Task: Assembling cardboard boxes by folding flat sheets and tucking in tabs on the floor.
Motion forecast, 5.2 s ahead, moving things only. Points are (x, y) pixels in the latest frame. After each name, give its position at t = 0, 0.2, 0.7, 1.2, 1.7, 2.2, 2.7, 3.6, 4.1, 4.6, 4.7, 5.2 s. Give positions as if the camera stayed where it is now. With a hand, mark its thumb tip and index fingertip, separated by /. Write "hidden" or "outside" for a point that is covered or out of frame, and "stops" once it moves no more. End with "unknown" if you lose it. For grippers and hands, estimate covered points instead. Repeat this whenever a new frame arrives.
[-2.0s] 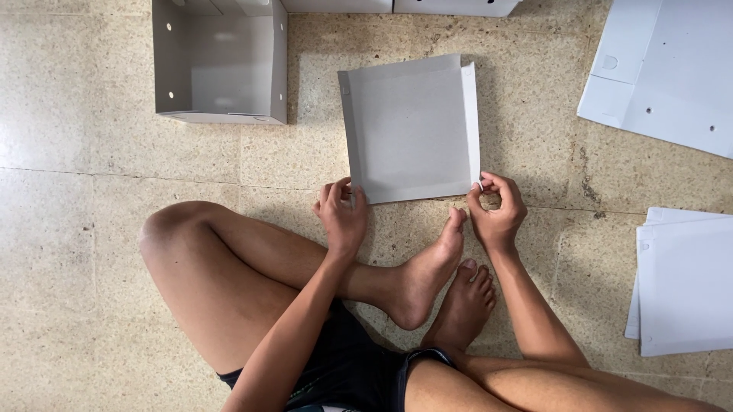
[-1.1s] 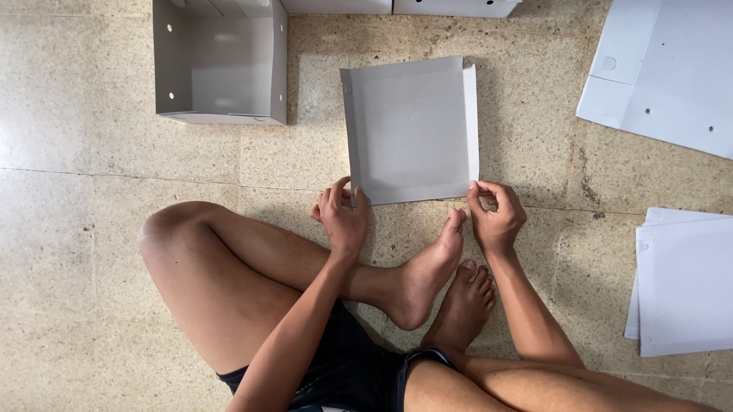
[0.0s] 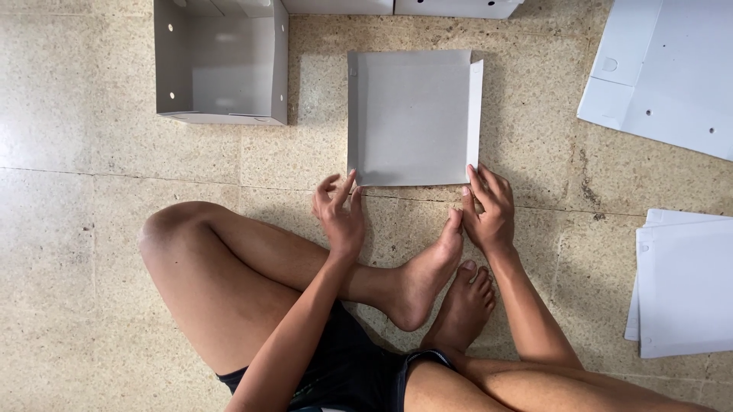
shallow white and grey cardboard lid: (413, 118) (416, 117) (411, 120) (419, 115) (381, 137) (426, 139) (383, 125) (418, 127) (416, 125) (413, 125) (413, 123) (394, 123)
left hand: (361, 187)/(355, 171) (363, 183)/(356, 165) (363, 184)/(356, 167) (368, 179)/(366, 171) (405, 241)/(405, 186) (424, 238)/(435, 226) (422, 202)/(429, 192) (432, 221)/(436, 208) (432, 220)/(437, 208) (432, 222)/(437, 210) (432, 223)/(436, 211) (429, 221)/(431, 208)
right hand: (469, 188)/(468, 169) (466, 189)/(468, 168) (460, 186)/(465, 170) (467, 175)/(490, 146) (447, 224)/(454, 183) (437, 226)/(478, 160) (451, 199)/(454, 174) (450, 220)/(453, 219) (453, 221)/(456, 219) (445, 223)/(454, 221) (446, 225)/(455, 222) (435, 224)/(446, 217)

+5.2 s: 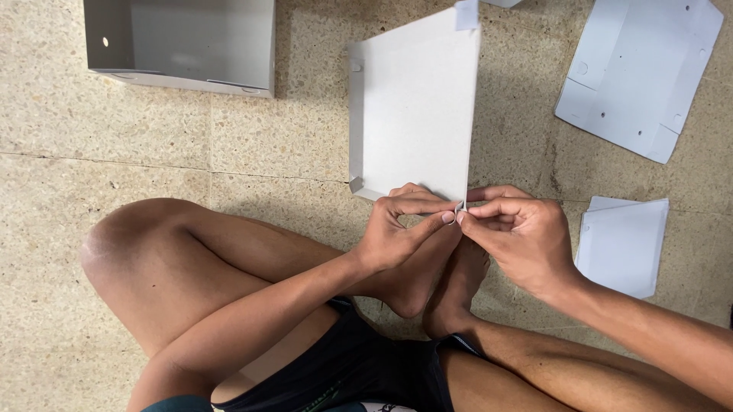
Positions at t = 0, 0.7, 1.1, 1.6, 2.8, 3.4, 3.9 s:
shallow white and grey cardboard lid: (413, 109) (391, 111) (370, 116) (372, 121) (416, 131) (498, 108) (473, 123)
left hand: (454, 218)/(458, 205) (451, 217)/(453, 202) (448, 212)/(449, 195) (448, 207)/(448, 193) (456, 237)/(454, 218) (427, 201)/(436, 195) (396, 185)/(387, 150)
right hand: (462, 222)/(469, 214) (457, 220)/(467, 209) (455, 215)/(458, 208) (465, 212)/(452, 199) (453, 236)/(486, 160) (547, 174)/(577, 107) (556, 157)/(581, 106)

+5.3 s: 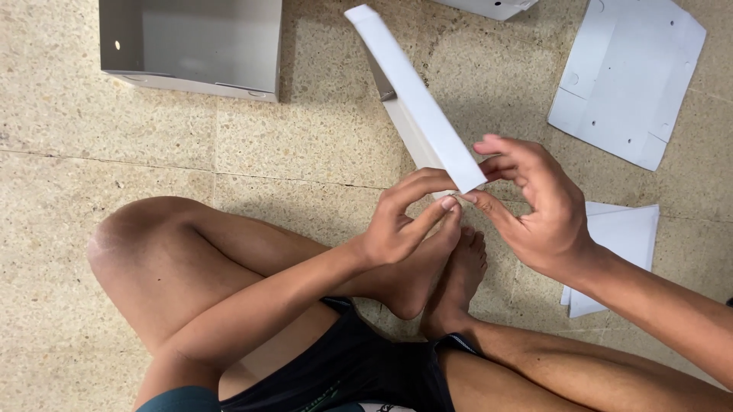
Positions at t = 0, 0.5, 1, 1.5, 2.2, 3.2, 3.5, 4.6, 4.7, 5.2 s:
shallow white and grey cardboard lid: (416, 114) (388, 118) (384, 111) (385, 115) (382, 117) (395, 121) (411, 121) (437, 211) (425, 212) (417, 213)
left hand: (451, 208)/(462, 187) (446, 208)/(451, 191) (444, 200)/(449, 184) (442, 201)/(451, 186) (441, 201)/(450, 189) (446, 208)/(452, 198) (453, 215)/(457, 206) (467, 240)/(475, 210) (463, 217)/(459, 181) (435, 181)/(439, 173)
right hand: (472, 198)/(475, 158) (461, 213)/(463, 166) (470, 201)/(473, 185) (469, 204)/(470, 186) (466, 208)/(466, 192) (468, 216)/(467, 183) (469, 219)/(474, 186) (508, 187)/(506, 141) (496, 196)/(478, 158) (477, 209)/(470, 187)

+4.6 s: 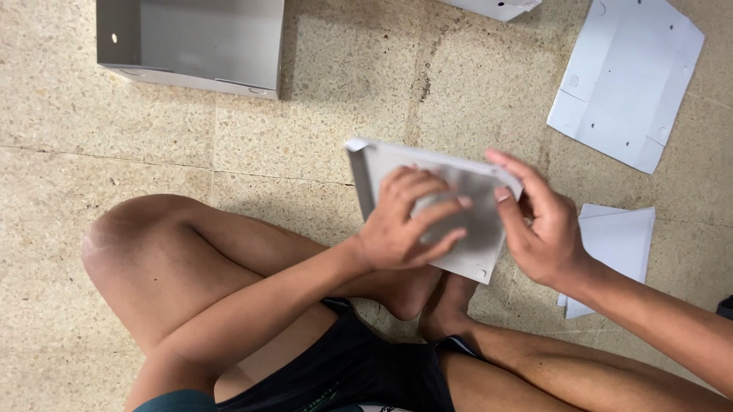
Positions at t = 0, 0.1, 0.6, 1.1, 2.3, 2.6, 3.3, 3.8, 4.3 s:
shallow white and grey cardboard lid: (435, 209) (424, 210) (416, 212) (412, 217) (454, 220) (453, 226) (468, 216) (474, 227) (480, 182)
left hand: (465, 239)/(474, 209) (462, 215)/(459, 179) (434, 180)/(439, 171) (433, 176)/(437, 166) (389, 115)/(400, 108) (381, 114)/(407, 110) (373, 120)/(409, 129) (386, 127)/(404, 150) (367, 114)/(396, 115)
right hand: (508, 186)/(506, 139) (496, 195)/(479, 156) (477, 208)/(471, 185) (481, 202)/(470, 185) (556, 162)/(541, 159) (549, 161)/(535, 167) (556, 155)/(535, 154) (554, 161)/(540, 148) (598, 155)/(574, 151)

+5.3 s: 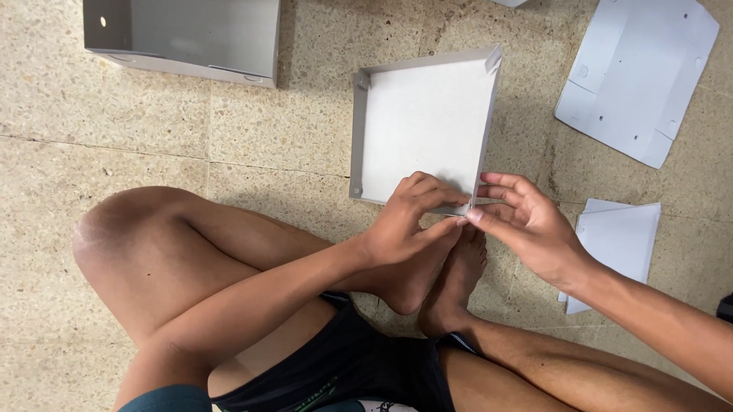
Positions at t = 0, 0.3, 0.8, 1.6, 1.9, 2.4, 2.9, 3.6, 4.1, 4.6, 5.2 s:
left hand: (463, 224)/(467, 204) (463, 221)/(466, 201) (461, 220)/(463, 204) (460, 218)/(467, 204) (460, 218)/(467, 206) (457, 215)/(467, 207) (457, 213)/(465, 207) (455, 209)/(461, 205) (456, 211)/(459, 207) (462, 213)/(464, 205) (464, 230)/(456, 219)
right hand: (474, 224)/(487, 179) (479, 215)/(480, 203) (480, 212)/(476, 212) (482, 215)/(480, 212) (484, 216)/(481, 214) (484, 217)/(480, 213) (481, 221)/(475, 212) (479, 223)/(477, 207) (475, 225)/(473, 208) (473, 226)/(479, 200) (470, 232)/(479, 210)

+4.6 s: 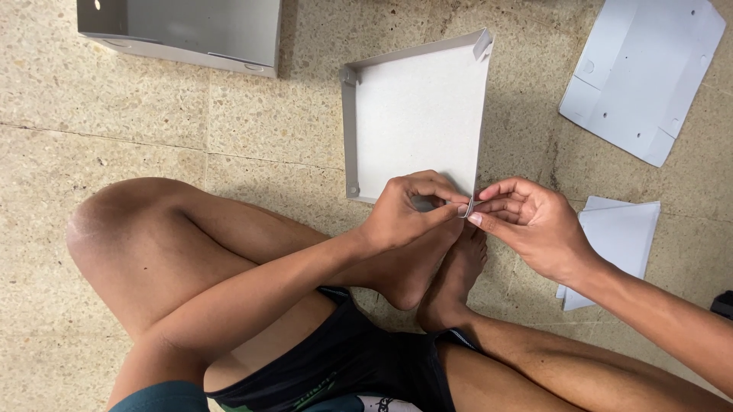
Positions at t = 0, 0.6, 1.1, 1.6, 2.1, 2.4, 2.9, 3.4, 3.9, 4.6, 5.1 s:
shallow white and grey cardboard lid: (416, 120) (421, 125) (474, 144) (535, 97) (522, 99) (511, 101) (505, 107) (438, 130) (430, 128) (404, 147) (408, 153)
left hand: (466, 211)/(467, 203) (468, 229)/(460, 218) (462, 244)/(458, 238) (458, 216)/(463, 202) (424, 176)/(427, 174) (421, 177)/(415, 160) (422, 184)/(415, 175) (456, 230)/(461, 193) (453, 236)/(462, 224) (446, 237)/(455, 221) (439, 227)/(446, 215)
right hand: (476, 224)/(482, 198) (472, 231)/(483, 208) (509, 189)/(514, 149) (575, 160)/(670, 101) (563, 148)/(590, 123) (543, 155)/(561, 117) (539, 162)/(543, 141) (485, 225)/(478, 206) (479, 229)/(492, 198) (468, 239)/(457, 194) (472, 230)/(485, 201)

